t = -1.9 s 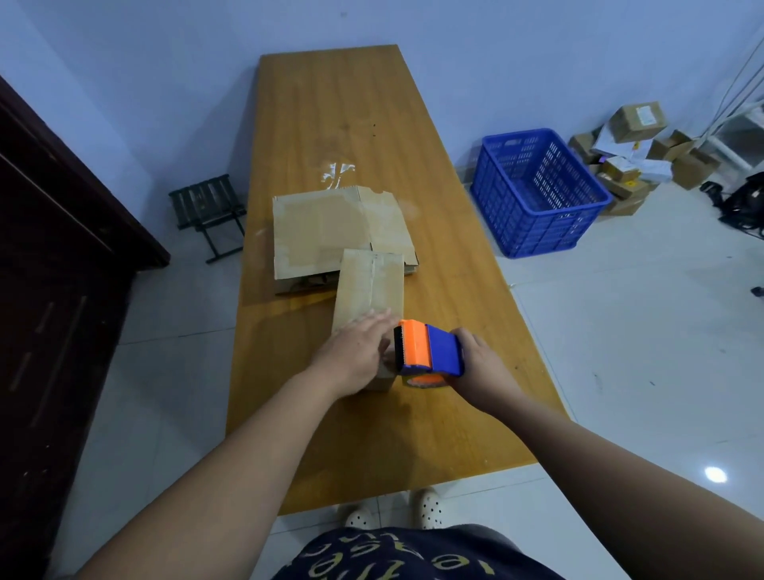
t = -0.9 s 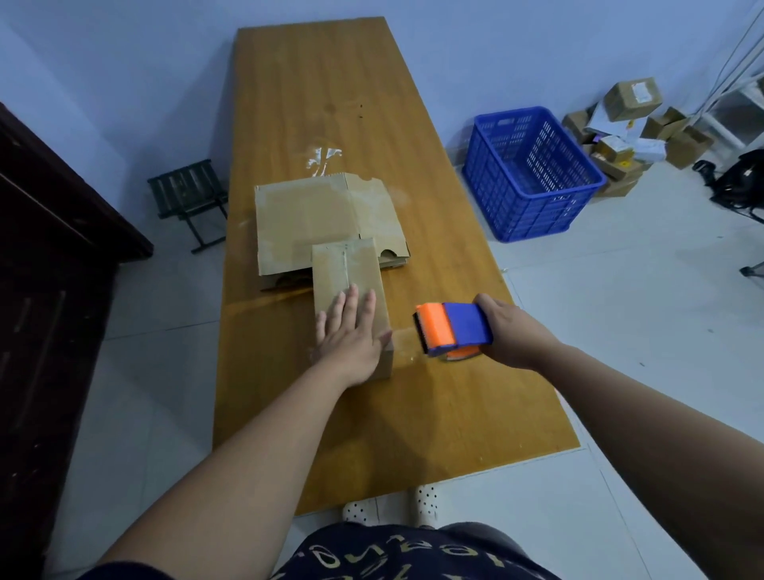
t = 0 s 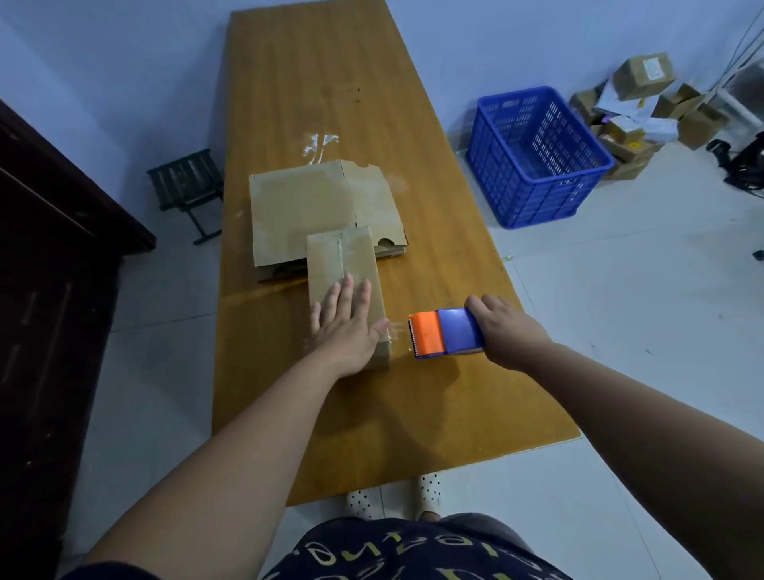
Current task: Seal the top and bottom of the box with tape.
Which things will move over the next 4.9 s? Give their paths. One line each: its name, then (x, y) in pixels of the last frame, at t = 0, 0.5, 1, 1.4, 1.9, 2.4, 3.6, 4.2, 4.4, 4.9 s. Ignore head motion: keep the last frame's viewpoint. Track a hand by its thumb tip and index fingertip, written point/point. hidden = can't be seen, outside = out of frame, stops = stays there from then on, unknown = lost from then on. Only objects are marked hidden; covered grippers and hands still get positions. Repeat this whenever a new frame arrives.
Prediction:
orange and blue tape dispenser: (448, 332) (436, 335) (450, 350) (457, 332) (456, 324) (453, 327) (468, 345) (456, 319) (453, 318) (450, 316)
left hand: (385, 316)/(365, 276) (403, 330)/(365, 276) (402, 330)/(366, 275) (403, 328)/(366, 276) (388, 317)/(365, 276) (389, 318)/(366, 277) (390, 325)/(366, 283) (389, 336)/(365, 281) stops
right hand: (480, 336)/(469, 313) (434, 356)/(441, 299) (421, 347)/(413, 329) (417, 338)/(433, 331) (417, 340)/(433, 325) (409, 342)/(423, 328) (437, 332)/(461, 318) (428, 339)/(431, 297) (426, 337)/(429, 292) (421, 336)/(424, 299)

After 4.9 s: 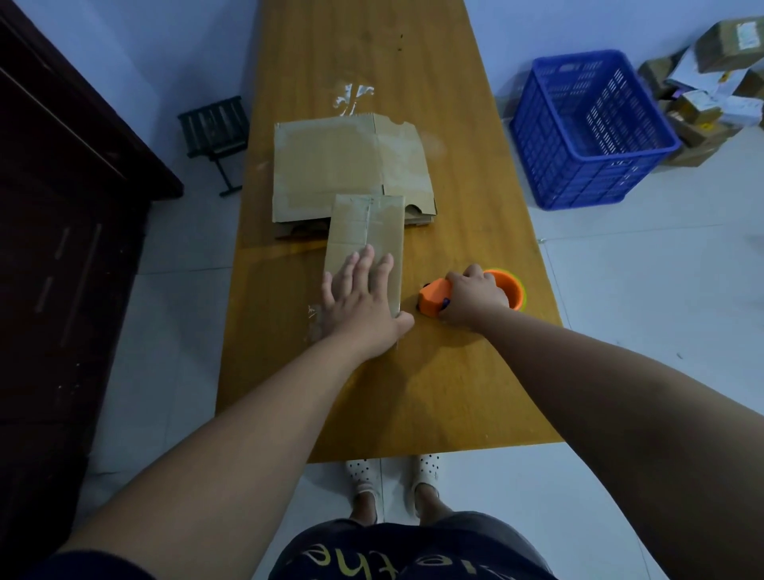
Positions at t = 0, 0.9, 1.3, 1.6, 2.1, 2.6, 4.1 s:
left hand: (405, 309)/(386, 247) (405, 308)/(387, 247) (404, 308)/(386, 247) (404, 308)/(386, 247) (404, 308)/(386, 247) (405, 308)/(387, 246) (293, 320)/(300, 309)
right hand: (439, 313)/(447, 275) (418, 301)/(426, 275) (419, 302)/(416, 275) (424, 302)/(416, 280) (418, 299)/(413, 278) (424, 297)/(405, 254) (376, 294)/(375, 275)

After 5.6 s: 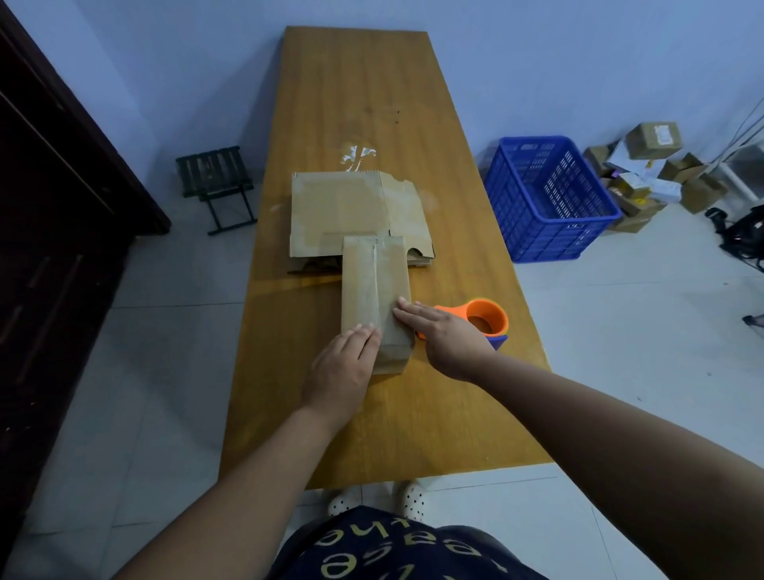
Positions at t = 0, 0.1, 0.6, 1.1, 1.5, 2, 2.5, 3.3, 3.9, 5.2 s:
left hand: (357, 381)/(372, 339) (358, 379)/(371, 340) (338, 339)/(357, 313) (325, 365)/(352, 336) (322, 349)/(351, 327) (341, 354)/(354, 332) (346, 357)/(353, 333) (361, 335)/(355, 339) (352, 361)/(358, 328) (355, 359)/(361, 325)
right hand: (428, 336)/(393, 302) (425, 342)/(393, 303) (413, 342)/(388, 301) (411, 344)/(388, 302) (410, 344)/(388, 302) (401, 349)/(391, 305) (399, 348)/(392, 304) (399, 329)/(393, 303) (400, 346)/(393, 302) (396, 343)/(386, 305)

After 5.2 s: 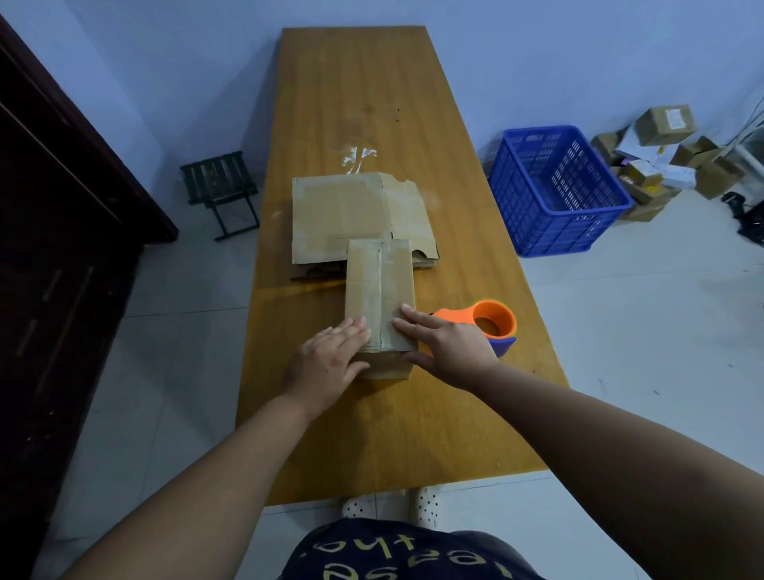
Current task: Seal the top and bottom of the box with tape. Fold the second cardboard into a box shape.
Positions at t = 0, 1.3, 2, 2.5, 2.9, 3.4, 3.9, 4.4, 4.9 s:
brown cardboard box: (381, 306) (325, 364) (310, 321) (312, 324) (315, 309) (301, 271) (311, 233) (313, 216) (310, 224)
brown folding cardboard carton: (362, 215) (362, 215) (362, 215) (362, 215) (362, 215) (362, 215) (362, 215) (362, 215) (370, 176)
left hand: (360, 367)/(365, 333) (250, 322)/(263, 341) (190, 297)/(242, 312) (267, 329)/(289, 299) (274, 286)/(279, 283) (236, 238)/(226, 224) (251, 201)/(243, 190) (302, 190)/(302, 188) (335, 228)/(321, 218)
right hand: (401, 350)/(389, 311) (393, 321)/(395, 357) (390, 279)/(366, 294) (343, 318)/(352, 284) (339, 286)/(365, 266) (352, 237)/(351, 231) (353, 195)/(358, 184) (392, 208)/(391, 204) (387, 231)/(379, 209)

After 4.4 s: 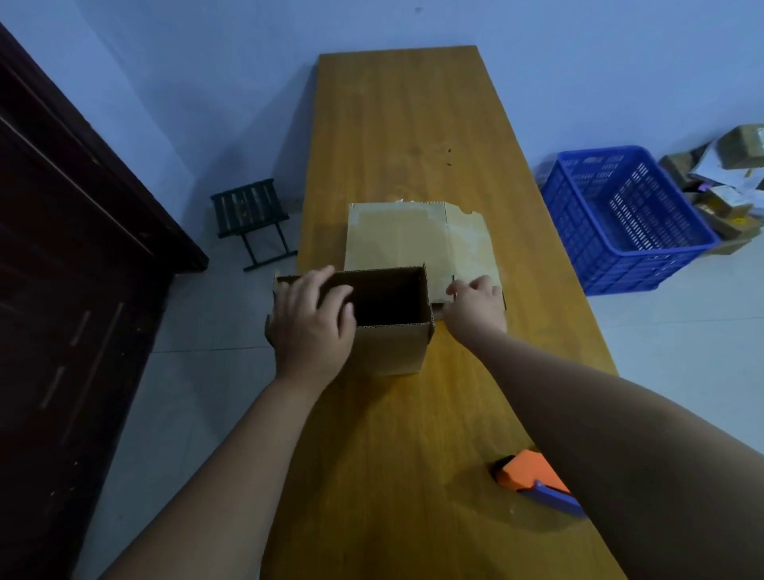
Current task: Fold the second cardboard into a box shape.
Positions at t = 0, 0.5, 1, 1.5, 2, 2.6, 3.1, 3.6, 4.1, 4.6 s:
brown cardboard box: (358, 321) (353, 321) (341, 310) (339, 340) (330, 392) stops
brown folding cardboard carton: (421, 248) (421, 251) (436, 218) (470, 147) (446, 221) (419, 416) (419, 424) (413, 427) (408, 430) (410, 422)
left hand: (348, 302)/(345, 291) (386, 341)/(368, 327) (370, 327)/(374, 302) (415, 328)/(378, 276) (129, 504)/(205, 287) (283, 510)/(267, 422) (328, 499)/(308, 434) (373, 515)/(360, 465) (367, 566)/(354, 503) (362, 520)/(285, 450)
right hand: (454, 300)/(450, 289) (445, 323)/(434, 290) (478, 264)/(485, 222) (584, 204)/(589, 166) (707, 351)/(624, 287) (507, 503)/(452, 479) (522, 473)/(484, 421) (488, 497)/(477, 408) outside/(481, 489) (482, 518)/(530, 430)

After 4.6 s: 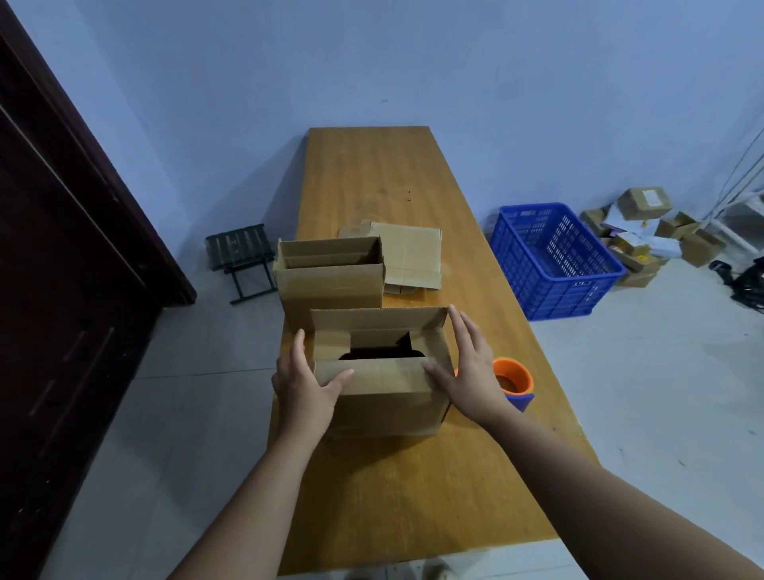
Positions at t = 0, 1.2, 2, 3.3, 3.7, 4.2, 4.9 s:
brown folding cardboard carton: (382, 373) (383, 386) (353, 385) (387, 411) (387, 405) (381, 399) (389, 402)
left hand: (349, 368)/(299, 327) (340, 364)/(324, 335) (253, 382)/(278, 391) (311, 423)/(321, 421) (329, 351)/(328, 332) (360, 379)/(303, 366) (388, 385)/(367, 346)
right hand: (423, 360)/(448, 302) (424, 341)/(446, 345) (401, 372)/(397, 392) (442, 465)/(441, 390) (440, 458)/(435, 384) (438, 372)/(434, 347) (425, 381)/(435, 364)

